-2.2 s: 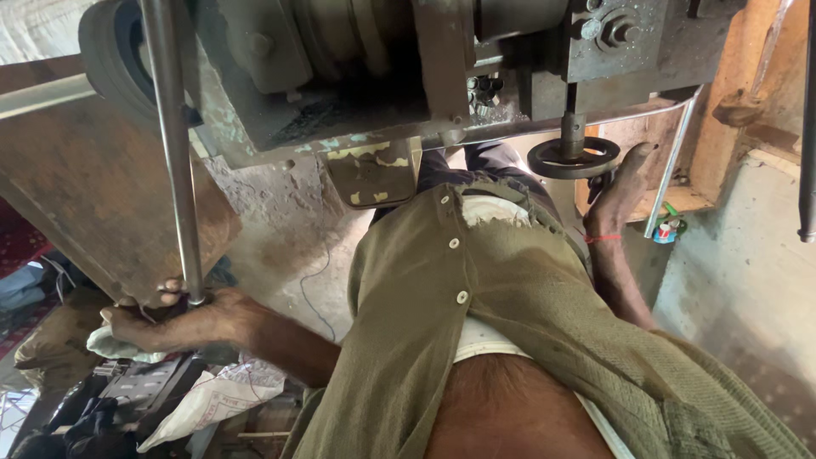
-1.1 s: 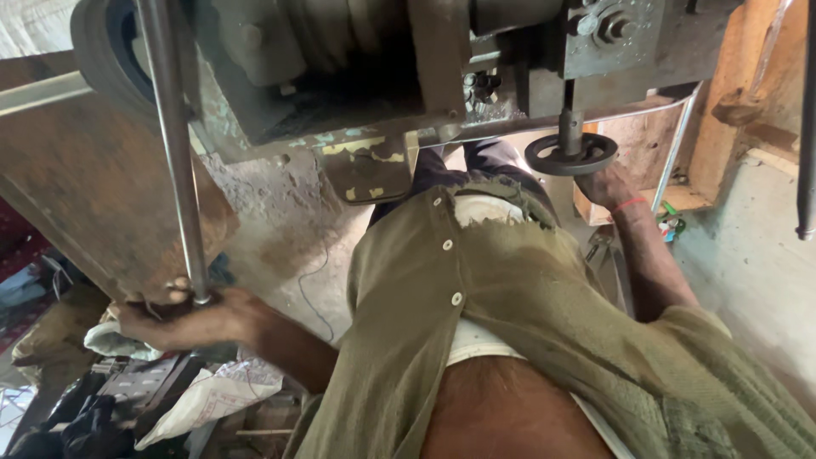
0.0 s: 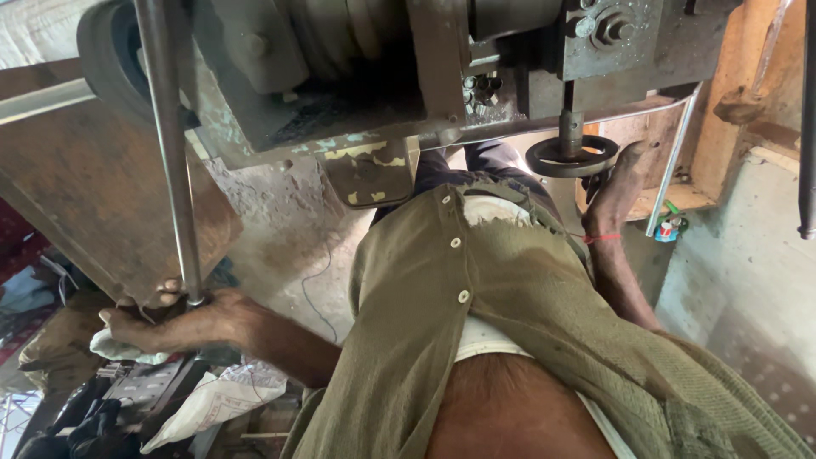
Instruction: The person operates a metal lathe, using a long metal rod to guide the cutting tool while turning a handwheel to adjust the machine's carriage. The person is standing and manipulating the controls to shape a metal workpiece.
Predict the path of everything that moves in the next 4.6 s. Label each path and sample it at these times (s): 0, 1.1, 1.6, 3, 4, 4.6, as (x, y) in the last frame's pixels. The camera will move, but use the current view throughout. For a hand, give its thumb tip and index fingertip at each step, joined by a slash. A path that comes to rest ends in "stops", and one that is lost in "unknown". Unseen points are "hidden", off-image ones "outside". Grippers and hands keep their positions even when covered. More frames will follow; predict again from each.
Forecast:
left hand: (118, 328)/(112, 304) (142, 327)/(140, 303) (110, 328)/(117, 305) (116, 327)/(116, 302) (114, 327)/(122, 304) (120, 330)/(116, 311)
right hand: (645, 149)/(601, 173) (554, 168)/(542, 164) (574, 163)/(574, 152) (592, 168)/(582, 167) (536, 173)/(539, 171) (644, 149)/(608, 181)

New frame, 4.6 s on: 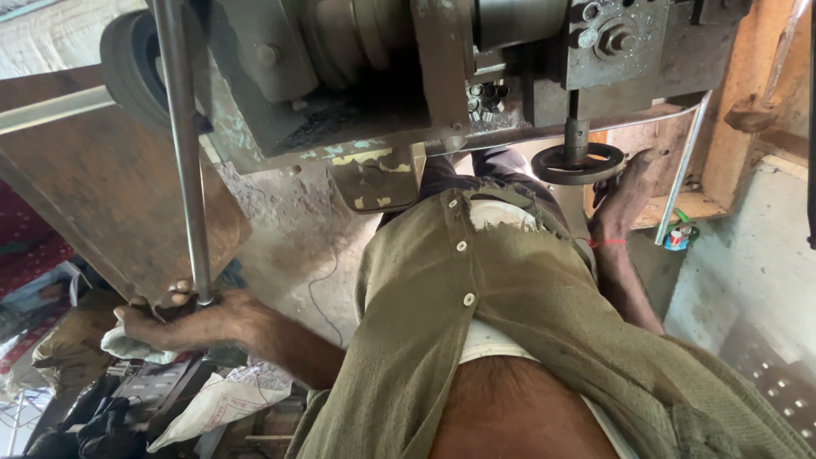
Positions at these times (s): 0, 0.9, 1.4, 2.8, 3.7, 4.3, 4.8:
left hand: (132, 326)/(129, 308) (145, 324)/(137, 299) (138, 328)/(142, 297) (133, 322)/(133, 299) (129, 332)/(123, 303) (137, 333)/(126, 301) (136, 323)/(130, 292)
right hand: (654, 154)/(617, 186) (559, 173)/(553, 170) (601, 172)/(590, 152) (579, 163)/(574, 153) (592, 169)/(590, 161) (653, 154)/(613, 188) (584, 171)/(570, 180)

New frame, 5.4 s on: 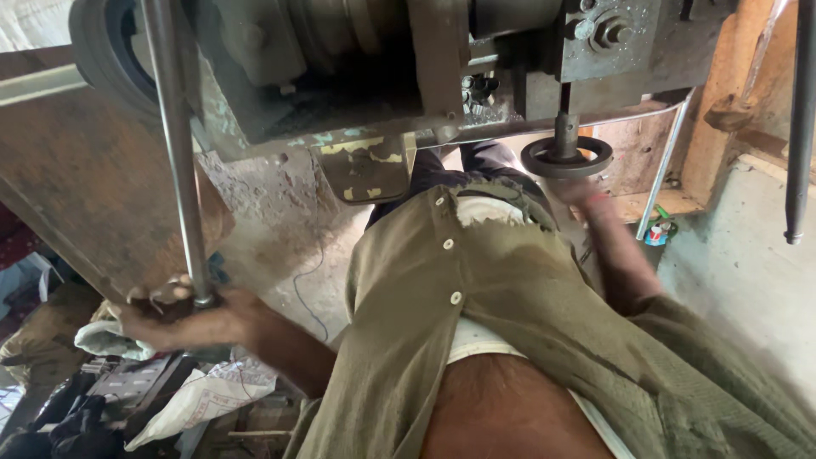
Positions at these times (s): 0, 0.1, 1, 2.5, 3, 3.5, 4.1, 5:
left hand: (155, 314)/(116, 311) (214, 279)/(148, 316) (111, 334)/(119, 305) (197, 281)/(115, 306) (118, 335)/(125, 306) (127, 324)/(121, 302) (116, 333)/(107, 304) (202, 301)/(130, 299)
right hand: (549, 184)/(542, 166) (565, 172)/(548, 163) (630, 162)/(590, 156) (530, 179)/(526, 169) (564, 175)/(556, 185) (643, 153)/(602, 185) (582, 164)/(573, 167) (557, 168)/(553, 152)

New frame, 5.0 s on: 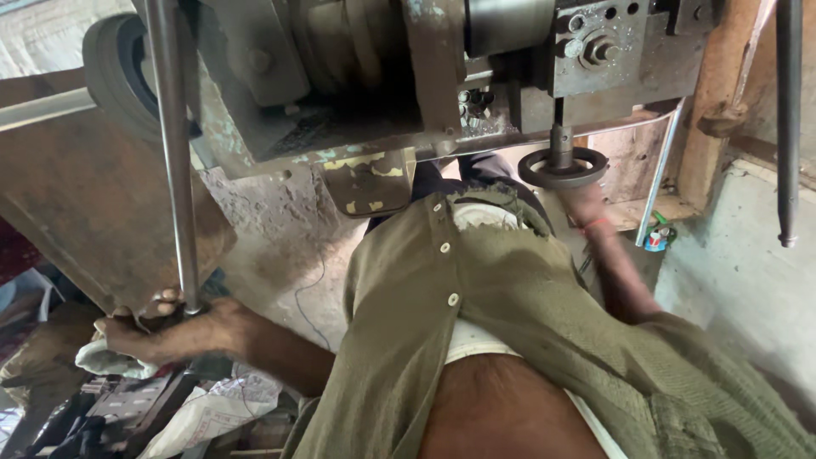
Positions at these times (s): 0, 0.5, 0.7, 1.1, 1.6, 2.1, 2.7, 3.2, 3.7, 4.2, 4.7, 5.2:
left hand: (198, 309)/(127, 308) (115, 338)/(121, 308) (113, 339)/(117, 308) (128, 329)/(124, 303) (132, 326)/(125, 308) (110, 340)/(121, 306) (127, 344)/(132, 308) (200, 302)/(117, 310) (213, 301)/(108, 321) (217, 304)/(116, 319) (209, 290)/(109, 326) (112, 338)/(122, 311)
right hand: (550, 175)/(546, 158) (635, 164)/(598, 159) (631, 159)/(595, 184) (536, 179)/(539, 183) (526, 187)/(522, 179) (562, 192)/(553, 175) (623, 165)/(586, 161) (633, 156)/(597, 192) (563, 165)/(559, 165) (552, 175)/(529, 167) (526, 185)/(534, 173) (630, 158)/(583, 174)

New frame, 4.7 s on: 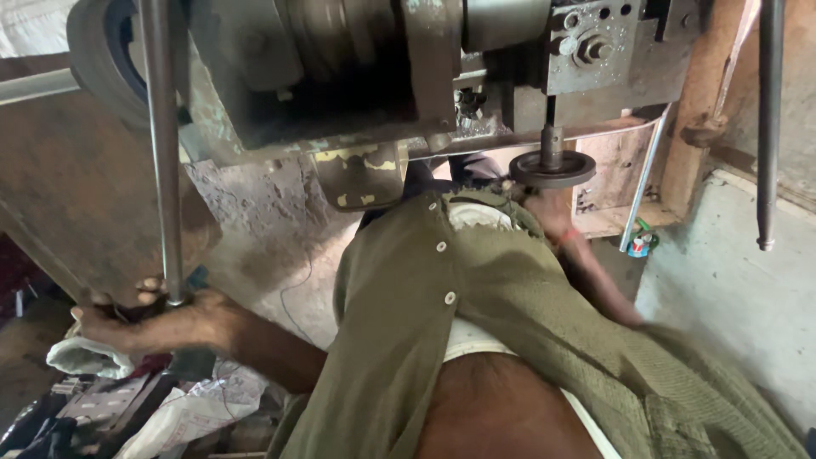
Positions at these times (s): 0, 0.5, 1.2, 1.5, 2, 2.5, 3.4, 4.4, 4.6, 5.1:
left hand: (196, 283)/(87, 319) (90, 332)/(101, 305) (88, 343)/(95, 306) (88, 329)/(100, 294) (147, 289)/(96, 308) (78, 337)/(100, 311) (84, 340)/(100, 310) (198, 305)/(104, 333) (132, 289)/(95, 300) (92, 342)/(104, 311)
right hand: (518, 184)/(525, 173) (620, 158)/(573, 174) (613, 156)/(577, 181) (505, 178)/(507, 183) (529, 173)/(519, 160) (568, 182)/(558, 176) (614, 160)/(588, 181) (542, 177)/(531, 163) (536, 193)/(519, 187) (574, 172)/(554, 170)

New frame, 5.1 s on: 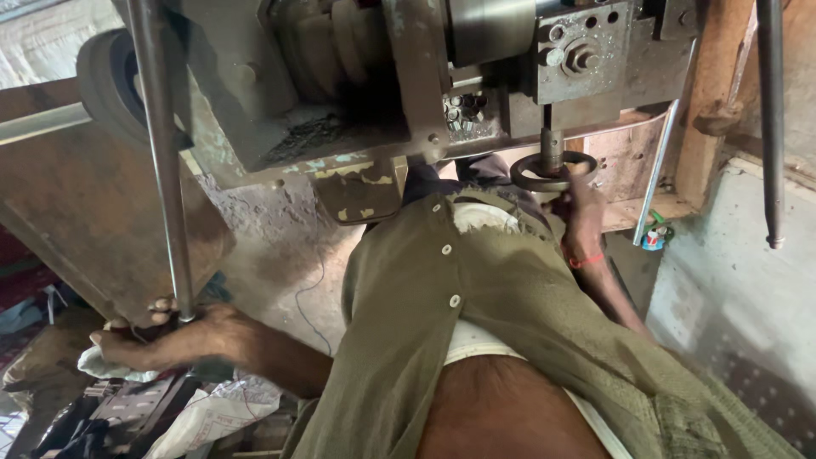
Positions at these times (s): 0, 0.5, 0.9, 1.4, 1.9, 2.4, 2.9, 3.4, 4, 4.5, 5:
left hand: (109, 355)/(121, 325) (107, 348)/(115, 322) (202, 312)/(112, 332) (132, 352)/(128, 326) (114, 353)/(110, 325) (111, 351)/(110, 324) (113, 347)/(119, 319) (141, 325)/(97, 328) (210, 308)/(104, 323) (114, 345)/(125, 317) (132, 351)/(103, 328)
right hand: (577, 173)/(557, 171) (618, 160)/(590, 174) (521, 175)/(525, 178) (539, 180)/(514, 171) (567, 176)/(563, 170) (612, 167)/(579, 164) (593, 173)/(565, 186) (549, 211)/(543, 209) (568, 189)/(554, 187) (596, 167)/(566, 168) (623, 156)/(596, 163)

